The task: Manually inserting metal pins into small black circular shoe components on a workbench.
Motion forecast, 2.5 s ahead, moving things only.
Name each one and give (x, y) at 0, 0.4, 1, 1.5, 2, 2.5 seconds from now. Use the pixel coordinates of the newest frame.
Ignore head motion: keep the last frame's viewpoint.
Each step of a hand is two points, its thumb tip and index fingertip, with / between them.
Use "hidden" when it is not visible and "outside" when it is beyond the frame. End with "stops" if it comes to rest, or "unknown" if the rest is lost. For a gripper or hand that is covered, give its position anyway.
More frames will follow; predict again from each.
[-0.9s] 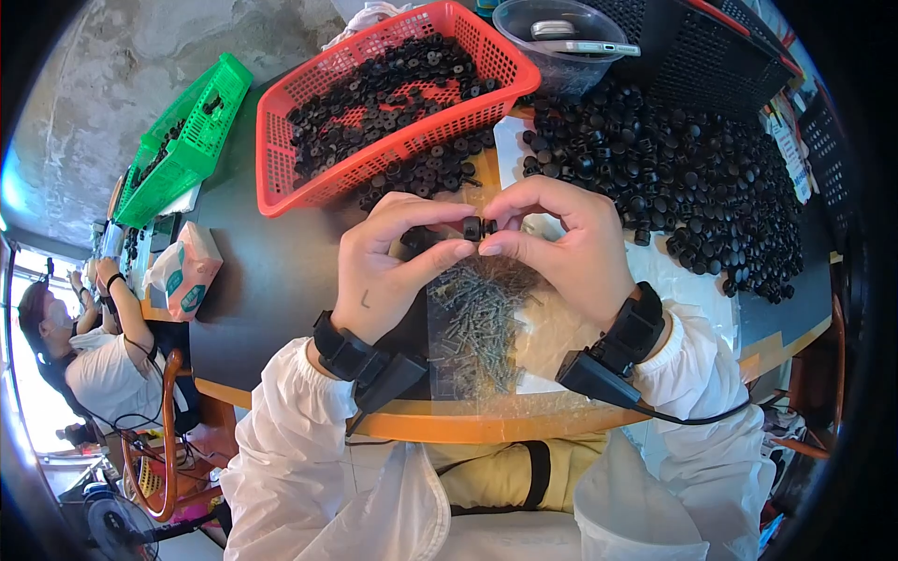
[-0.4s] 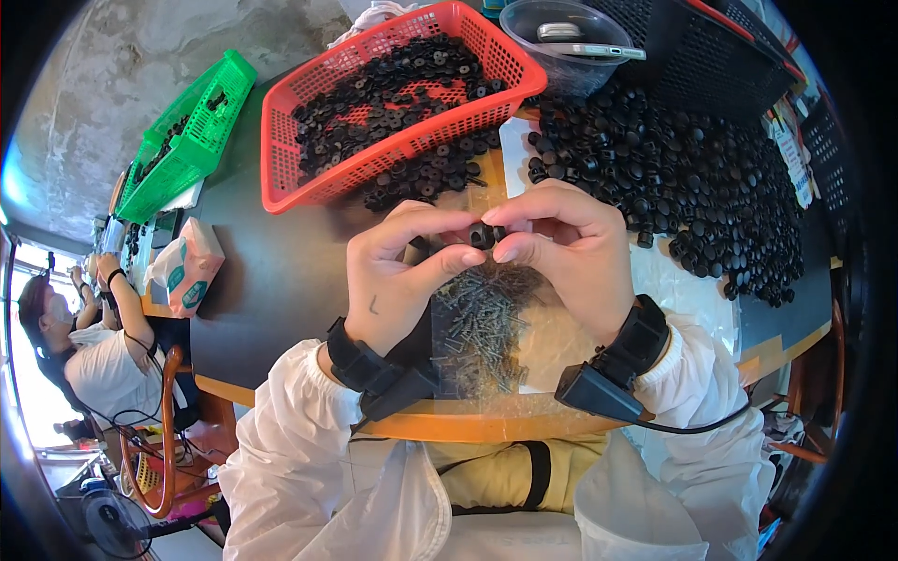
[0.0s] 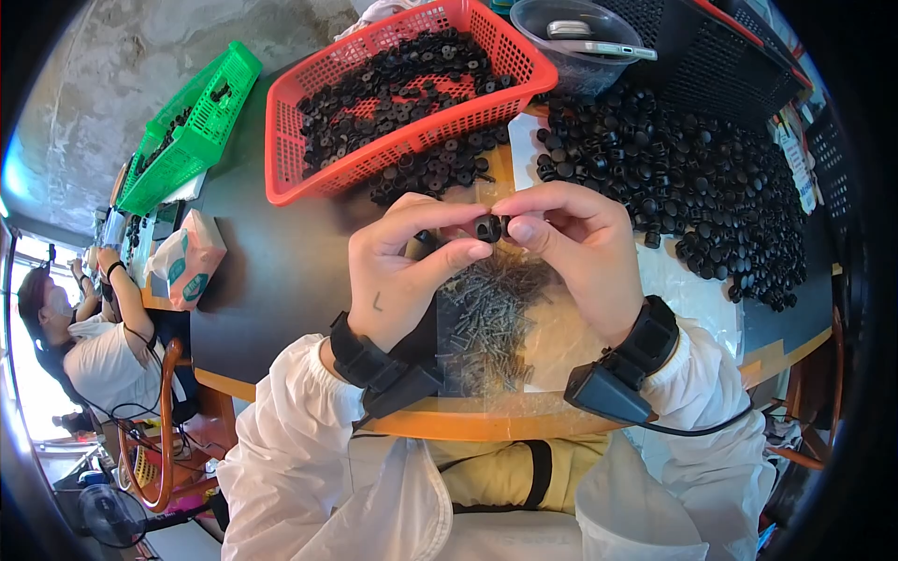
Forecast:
black round cap: (487, 229) (487, 230) (481, 257) (498, 294) hidden hidden
left hand: (484, 252)/(478, 208) (480, 253)/(481, 207) (487, 282)/(488, 233) (500, 324)/(507, 272) (517, 362)/(534, 327) (465, 265)/(440, 208)
right hand: (508, 231)/(495, 207) (503, 238)/(492, 194) (492, 260)/(480, 195) (487, 320)/(501, 312) (498, 367)/(505, 353) (529, 338)/(538, 303)

